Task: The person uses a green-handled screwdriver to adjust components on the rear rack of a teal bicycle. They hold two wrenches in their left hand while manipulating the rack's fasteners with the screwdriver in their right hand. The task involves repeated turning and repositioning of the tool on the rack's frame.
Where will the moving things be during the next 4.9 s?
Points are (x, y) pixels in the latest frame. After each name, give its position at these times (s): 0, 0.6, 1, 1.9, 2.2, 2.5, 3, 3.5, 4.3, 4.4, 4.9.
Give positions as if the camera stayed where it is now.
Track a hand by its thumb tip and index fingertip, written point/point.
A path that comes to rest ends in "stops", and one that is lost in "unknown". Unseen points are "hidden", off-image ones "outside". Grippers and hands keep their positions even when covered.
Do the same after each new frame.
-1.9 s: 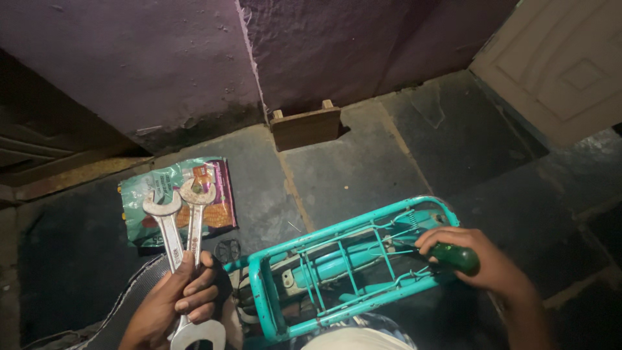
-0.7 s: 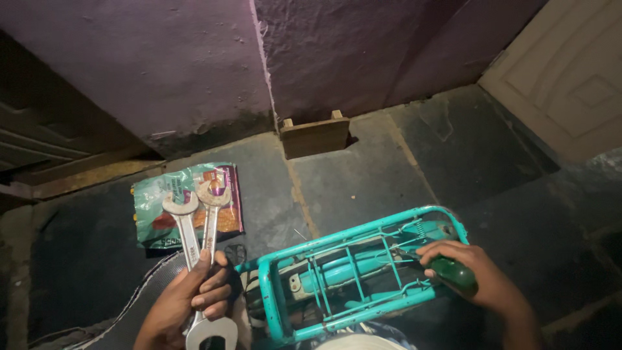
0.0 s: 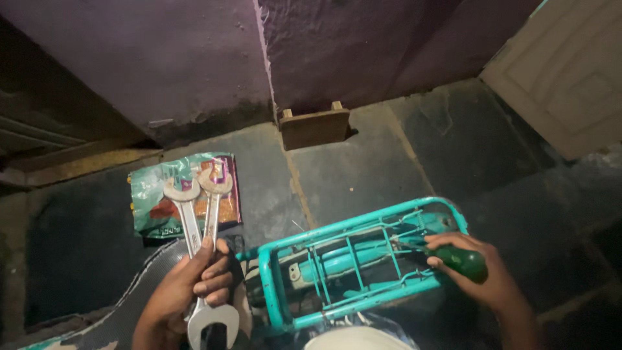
green-handled screwdriver: (442, 255) (445, 265) (446, 269) (441, 276) (449, 274) (456, 270) (451, 269) (453, 268) (449, 268) (450, 271) (446, 255)
pair of steel wrenches: (202, 248) (214, 259) (215, 260) (214, 260) (216, 259) (214, 250) (210, 252) (209, 254) stops
left hand: (207, 243)/(226, 254) (229, 254)/(238, 268) (227, 254)/(240, 268) (228, 259)/(241, 272) (228, 257)/(239, 272) (223, 255)/(236, 267) (216, 259)/(233, 267) (217, 260)/(234, 268) (219, 263)/(235, 273) stops
right hand: (433, 265)/(432, 251) (434, 268)/(440, 255) (436, 268)/(449, 261) (423, 273)/(429, 263) (434, 272)/(437, 267) (435, 268)/(437, 260) (434, 268)/(436, 258) (433, 266)/(436, 258) (428, 269)/(435, 263) (430, 271)/(433, 264) (431, 261)/(426, 254)

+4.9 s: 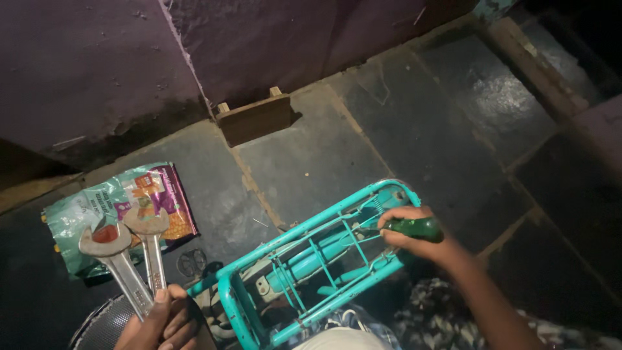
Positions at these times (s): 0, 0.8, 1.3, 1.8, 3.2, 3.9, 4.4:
green-handled screwdriver: (400, 227) (401, 228) (408, 229) (411, 234) (405, 240) (406, 237) (401, 227)
right hand: (388, 237)/(383, 230) (380, 226)/(379, 226) (385, 222)/(384, 225) (387, 228)/(387, 228) (385, 241)/(388, 233) (385, 238)/(387, 231) (385, 235)/(377, 228)

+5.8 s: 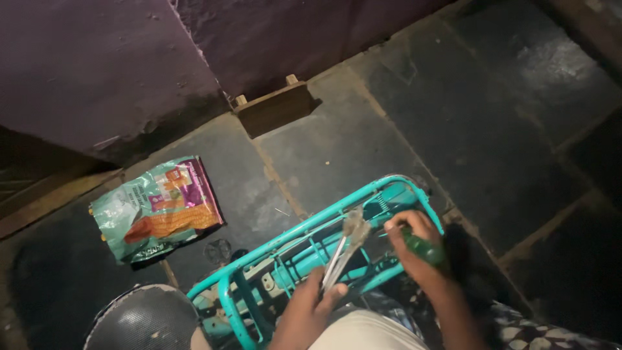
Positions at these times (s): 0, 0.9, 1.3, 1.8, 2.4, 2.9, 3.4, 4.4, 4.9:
green-handled screwdriver: (414, 242) (433, 224) (424, 225) (418, 228) (419, 225) (417, 214) (413, 217) (411, 218) (408, 219)
pair of steel wrenches: (335, 267) (312, 240) stops
left hand: (341, 288)/(330, 275) (318, 238)/(321, 249) (316, 237)/(320, 247) (319, 239)/(321, 250) (318, 239)/(320, 251) (320, 239)/(322, 250) stops
right hand: (389, 224)/(395, 221) (408, 228)/(408, 225) (399, 223)/(403, 219) (397, 227)/(394, 218) (399, 229)/(396, 223) (390, 221)/(395, 213) (388, 220)/(398, 216) (385, 222)/(392, 218) (384, 223)/(385, 219)

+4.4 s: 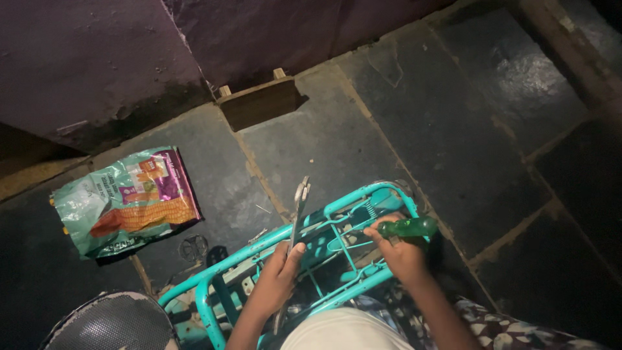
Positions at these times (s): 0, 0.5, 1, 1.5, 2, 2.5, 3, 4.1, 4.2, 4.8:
green-handled screwdriver: (393, 229) (390, 230) (390, 228) (391, 216) (400, 214) (366, 296) (305, 327) (279, 333) stops
pair of steel wrenches: (293, 247) (291, 247) (292, 248) (293, 248) (290, 248) (236, 277) (204, 331) outside outside (130, 347)
left hand: (300, 249)/(302, 259) (300, 250)/(302, 256) (302, 249)/(304, 256) (302, 248)/(304, 255) (300, 250)/(302, 256) (247, 284)/(259, 295) outside/(230, 346) outside outside (139, 347)/(165, 346)
right hand: (366, 232)/(374, 228) (365, 233)/(367, 228) (368, 229)/(369, 226) (369, 225)/(379, 233) (375, 231)/(389, 210) (329, 289)/(343, 277) (288, 326)/(286, 314) (264, 333)/(261, 323) stops

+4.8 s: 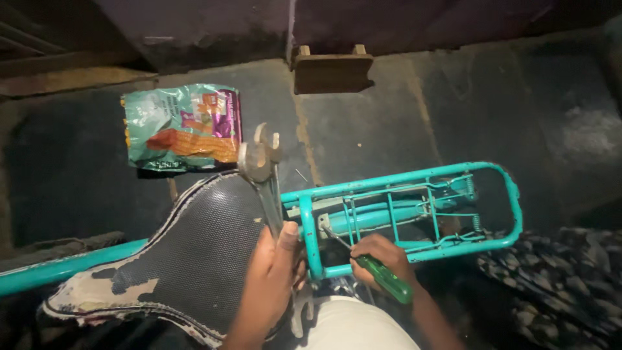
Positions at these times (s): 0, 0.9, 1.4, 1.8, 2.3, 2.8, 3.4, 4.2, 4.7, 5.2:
green-handled screwdriver: (372, 266) (359, 268) (360, 271) (349, 284) (369, 273) (365, 270) (348, 269) (378, 254) (361, 261) (354, 279)
right hand: (352, 266)/(355, 253) (346, 268)/(344, 257) (346, 271)/(345, 259) (332, 253)/(340, 260) (344, 259)/(352, 256) (341, 255)/(350, 252) (337, 257)/(339, 249) (352, 246)/(358, 244) (340, 253)/(346, 248) (340, 265)/(337, 259)

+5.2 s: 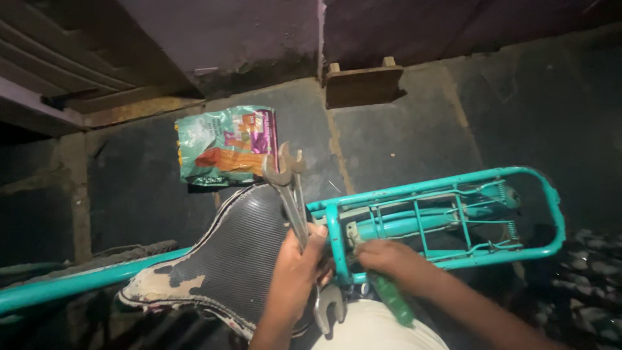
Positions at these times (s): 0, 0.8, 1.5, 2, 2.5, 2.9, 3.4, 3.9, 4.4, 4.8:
green-handled screwdriver: (381, 284) (375, 259) (375, 213) (366, 197) (378, 215) (389, 219) (392, 230) (395, 229) (394, 231) (391, 207)
pair of steel wrenches: (301, 231) (303, 235) (305, 234) (304, 234) (306, 232) (306, 231) (305, 233) (307, 231) (305, 229) (345, 218)
left hand: (320, 230)/(322, 240) (321, 231)/(324, 241) (322, 229)/(324, 237) (324, 229)/(324, 235) (325, 226)/(327, 234) (325, 227)/(326, 235) (324, 228)/(327, 235) (324, 225)/(326, 232) (325, 224)/(327, 233) (353, 227)/(348, 225)
right hand: (366, 270)/(364, 264) (359, 256)/(357, 246) (358, 232)/(366, 225) (370, 221)/(363, 204) (372, 227)/(373, 202) (371, 233)/(373, 222) (374, 231)/(373, 226) (375, 231)/(382, 222) (374, 232)/(379, 226) (386, 229)/(372, 215)

